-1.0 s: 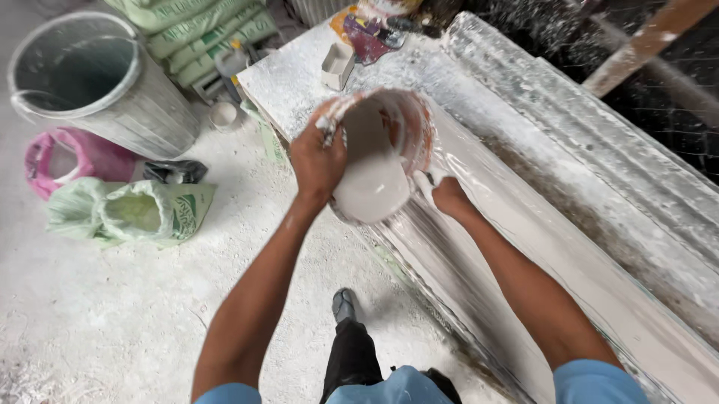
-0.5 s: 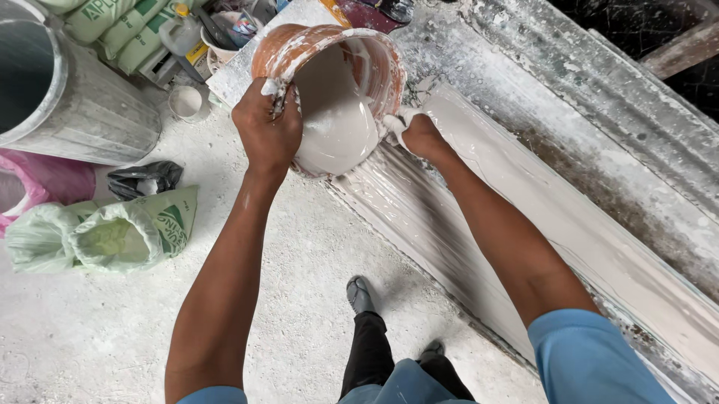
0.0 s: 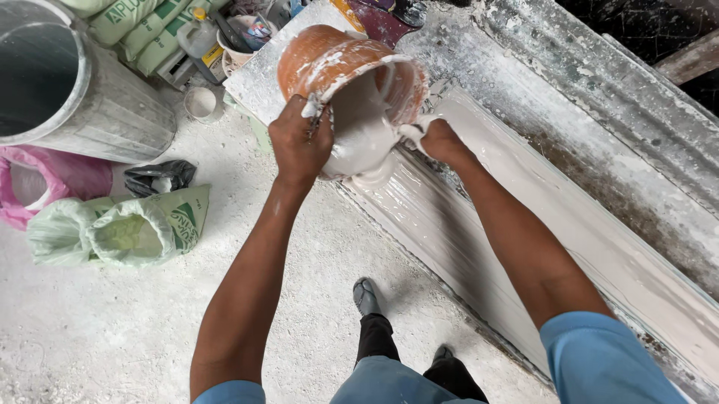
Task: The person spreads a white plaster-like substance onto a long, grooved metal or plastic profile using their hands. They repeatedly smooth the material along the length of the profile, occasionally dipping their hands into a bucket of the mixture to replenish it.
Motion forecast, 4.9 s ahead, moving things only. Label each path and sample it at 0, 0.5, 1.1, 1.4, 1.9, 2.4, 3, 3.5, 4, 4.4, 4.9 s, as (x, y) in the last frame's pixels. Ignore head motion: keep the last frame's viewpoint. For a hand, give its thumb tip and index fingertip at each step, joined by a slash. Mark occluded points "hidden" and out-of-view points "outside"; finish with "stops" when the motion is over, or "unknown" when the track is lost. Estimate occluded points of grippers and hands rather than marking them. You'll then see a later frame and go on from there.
orange plastic bucket: (352, 99) (484, 221) outside outside outside outside outside outside outside outside outside
plaster-covered white scraper: (413, 132) (523, 237) hidden hidden hidden hidden outside outside outside hidden hidden
left hand: (329, 109)/(325, 105) (512, 315)/(514, 326) outside outside outside outside outside outside outside outside outside
right hand: (404, 129)/(403, 132) (509, 238)/(509, 228) outside outside outside outside outside outside outside outside outside

